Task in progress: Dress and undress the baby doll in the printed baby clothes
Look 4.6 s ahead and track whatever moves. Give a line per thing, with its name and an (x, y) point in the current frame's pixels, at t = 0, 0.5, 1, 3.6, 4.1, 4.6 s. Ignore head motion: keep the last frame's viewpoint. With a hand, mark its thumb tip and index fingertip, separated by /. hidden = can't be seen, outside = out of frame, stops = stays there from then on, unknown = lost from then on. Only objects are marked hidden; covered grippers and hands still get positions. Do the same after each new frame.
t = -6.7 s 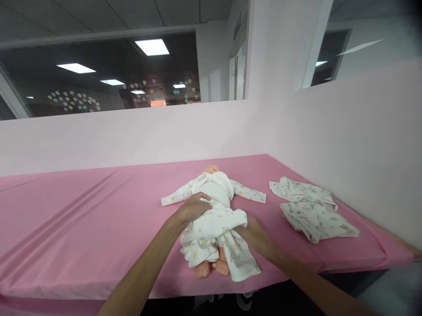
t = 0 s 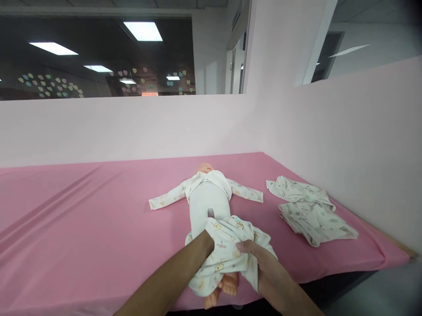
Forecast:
white baby pants with animal print: (229, 250) (225, 259) (224, 266) (257, 280) (259, 277) (254, 263)
right hand: (235, 243)/(228, 233) (241, 238)/(235, 239) (228, 241)/(219, 251) (267, 249)/(242, 248) unknown

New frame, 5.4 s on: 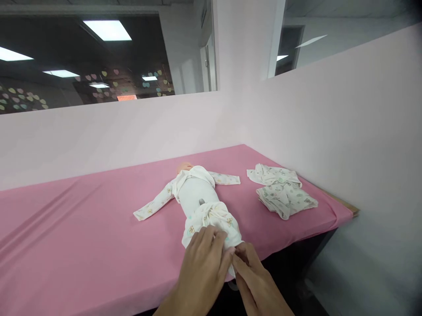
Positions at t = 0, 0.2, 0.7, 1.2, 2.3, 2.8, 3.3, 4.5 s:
white baby pants with animal print: (214, 225) (214, 224) (215, 227) (216, 229) (219, 225) (213, 234) (215, 236) (212, 239)
left hand: (229, 252)/(231, 251) (219, 252)/(225, 259) (221, 249)/(225, 254) (220, 255)/(228, 258) (219, 238)/(220, 236) (189, 236)/(189, 232) (194, 250)/(193, 239) (190, 232)/(192, 229)
right hand: (239, 275)/(219, 258) (240, 278)/(217, 258) (240, 262)/(235, 260) (240, 252)/(236, 234) (243, 238)/(241, 229) (224, 211)/(218, 206) (231, 226)/(220, 219) (209, 204)/(209, 207)

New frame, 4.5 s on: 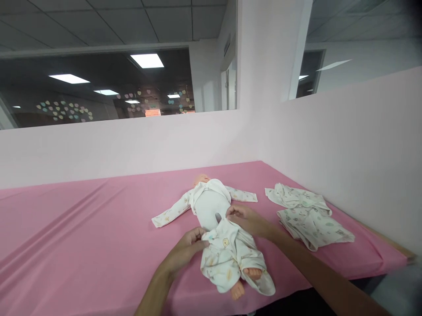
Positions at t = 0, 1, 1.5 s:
left hand: (210, 243)/(212, 240) (212, 229)/(207, 234) (202, 230)/(193, 241)
right hand: (229, 216)/(229, 220) (212, 228)/(211, 227) (231, 210)/(232, 216)

